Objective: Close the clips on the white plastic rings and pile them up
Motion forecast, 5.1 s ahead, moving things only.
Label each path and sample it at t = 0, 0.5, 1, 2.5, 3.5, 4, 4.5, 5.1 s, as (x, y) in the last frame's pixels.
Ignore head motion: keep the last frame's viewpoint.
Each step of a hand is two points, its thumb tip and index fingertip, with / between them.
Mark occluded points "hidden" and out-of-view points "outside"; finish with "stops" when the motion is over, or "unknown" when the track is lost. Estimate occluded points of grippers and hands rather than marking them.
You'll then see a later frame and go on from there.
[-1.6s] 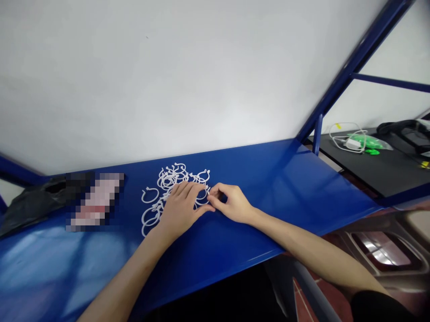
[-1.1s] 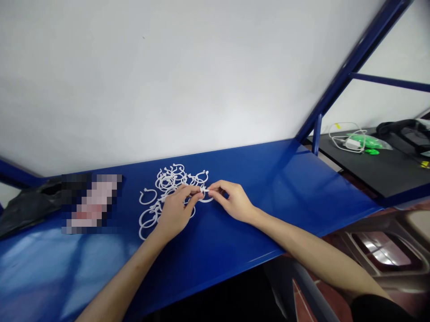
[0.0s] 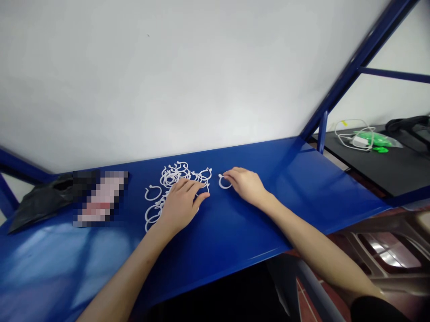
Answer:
white plastic clip ring: (225, 182) (247, 172) stops
white plastic clip ring: (206, 174) (206, 174) (214, 179) (217, 186) (242, 168) stops
white plastic clip ring: hidden (200, 191) (200, 191) (200, 191) (211, 188) (209, 192) (209, 199) (243, 159)
left hand: (207, 193)/(207, 187) (206, 196)/(206, 193) (207, 193)/(203, 186) (206, 191)/(206, 180) (212, 198)/(212, 196) (201, 186)/(205, 185) (202, 193)/(208, 196) (199, 192)/(199, 188)
right hand: (226, 177)/(223, 178) (220, 182)/(209, 176) (219, 183)/(217, 186) (220, 179)/(215, 179) (214, 191)/(210, 190) (217, 192)/(211, 186) (216, 203)/(208, 201) (247, 163)/(244, 163)

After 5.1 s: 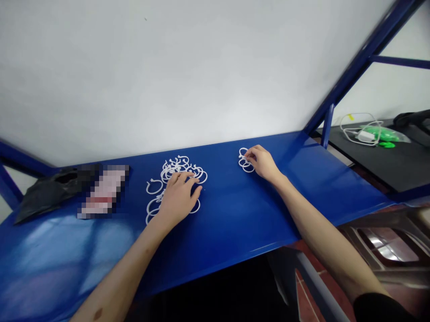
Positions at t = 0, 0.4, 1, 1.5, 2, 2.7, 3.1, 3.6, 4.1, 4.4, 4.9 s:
white plastic clip ring: (245, 154) (243, 154) (252, 158) (247, 149) (251, 153) (256, 155) (256, 153) (252, 157) (253, 163) stops
left hand: (200, 186)/(200, 182) (199, 185)/(199, 184) (200, 186)/(200, 184) (198, 181)/(198, 179) (203, 185)/(203, 185) (204, 187)/(204, 187) (204, 188)/(204, 186) (203, 187)/(204, 186) (209, 189)/(206, 181) (206, 189)/(204, 185) (207, 185)/(205, 187)
right hand: (248, 157)/(245, 158) (247, 157)/(245, 157) (247, 159)/(248, 159) (242, 157)/(244, 157) (251, 162)/(248, 162) (256, 160)/(252, 160) (258, 154)/(253, 153) (255, 155)/(250, 155) (253, 158)/(254, 159) (254, 157)/(253, 158) (227, 169)/(227, 171)

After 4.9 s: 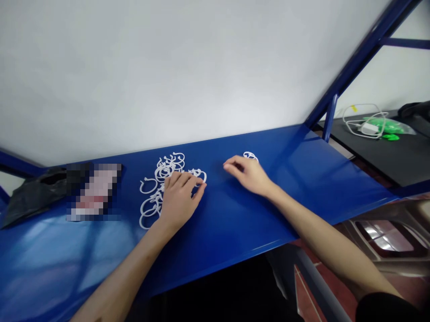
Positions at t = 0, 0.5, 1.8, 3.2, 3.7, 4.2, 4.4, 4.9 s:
white plastic clip ring: (200, 177) (210, 183) (208, 188) (255, 156) stops
white plastic clip ring: hidden hidden hidden (199, 180) (199, 180) (213, 181) (212, 184) (209, 194)
left hand: (203, 183)/(202, 185) (205, 185)/(202, 179) (203, 183)/(205, 187) (196, 186)/(196, 187) (194, 181)/(191, 185) (209, 190)/(211, 189) (204, 185)/(203, 176) (203, 187)/(206, 194)
right hand: (225, 166)/(224, 168) (213, 182)/(213, 179) (211, 186)/(211, 185) (255, 157)/(256, 158) (262, 154)/(258, 154) (209, 177)/(209, 174) (214, 179)/(214, 177) (215, 189)/(213, 194)

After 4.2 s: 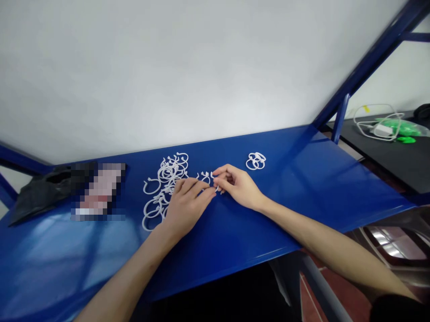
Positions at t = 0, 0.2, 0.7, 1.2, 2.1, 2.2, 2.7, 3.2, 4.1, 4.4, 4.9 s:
white plastic clip ring: (216, 183) (216, 186) (213, 197) (247, 159) (265, 161) stops
white plastic clip ring: (204, 180) (204, 180) (204, 180) (204, 180) (204, 180) (204, 180) (218, 187) (219, 198) (249, 158) (270, 152) (268, 156)
left hand: (213, 193)/(214, 191) (208, 187)/(207, 178) (207, 190)/(209, 196) (208, 189)/(207, 181) (203, 189)/(204, 191) (205, 189)/(206, 191) (219, 199)/(223, 199) (214, 194)/(216, 199) (208, 189)/(209, 179) (186, 193)/(196, 185) (192, 195)/(192, 196)
right hand: (213, 179)/(212, 176) (218, 182)/(218, 179) (219, 192)/(217, 197) (249, 153)/(248, 154) (272, 147)/(270, 149) (266, 148)/(264, 150) (224, 187)/(224, 182) (224, 196)/(221, 198) (253, 157)/(249, 157) (274, 153)/(273, 154) (275, 155)/(270, 157)

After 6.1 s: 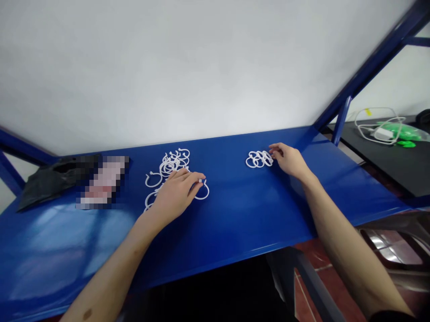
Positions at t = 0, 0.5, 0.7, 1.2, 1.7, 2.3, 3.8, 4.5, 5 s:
white plastic clip ring: (201, 190) (209, 186) (216, 188) (218, 192) (240, 170) (275, 159) stops
white plastic clip ring: hidden hidden hidden hidden hidden hidden (211, 184) (214, 192) (212, 187)
left hand: (201, 183)/(205, 180) (207, 184)/(209, 181) (213, 186)/(213, 181) (213, 188)/(215, 192) (210, 182)/(211, 174) (182, 172)/(184, 164) (206, 180)/(207, 178) (210, 189)/(216, 194) (207, 183)/(217, 181)
right hand: (276, 152)/(268, 148) (271, 146)/(266, 140) (225, 191)/(222, 179) (223, 191)/(221, 194) (243, 166)/(239, 166) (274, 156)/(273, 156) (212, 183)/(212, 181) (219, 192)/(216, 199) (219, 187)/(214, 191)

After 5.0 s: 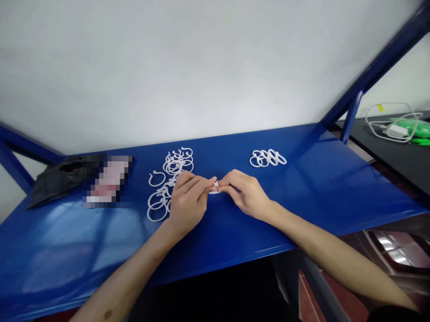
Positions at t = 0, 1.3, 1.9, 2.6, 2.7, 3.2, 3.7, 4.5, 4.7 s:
white plastic clip ring: (216, 188) (280, 155) (281, 153) (281, 153) (281, 153) (281, 153) (281, 153) hidden hidden
white plastic clip ring: hidden hidden (200, 182) (214, 180) (214, 184) (216, 184) (217, 190) (257, 157) (256, 158)
left hand: (211, 183)/(221, 181) (184, 185)/(193, 177) (196, 175)/(196, 176) (208, 176)/(208, 176) (206, 176)/(206, 174) (210, 179)/(211, 180) (209, 185)/(216, 187) (193, 174)/(190, 170) (192, 173)/(189, 169)
right hand: (223, 187)/(218, 191) (282, 155)/(280, 154) (240, 165)/(236, 161) (217, 183)/(210, 170) (215, 185)/(212, 175) (218, 181)/(221, 180) (222, 191)/(219, 195) (256, 150)/(255, 151) (257, 151)/(257, 150)

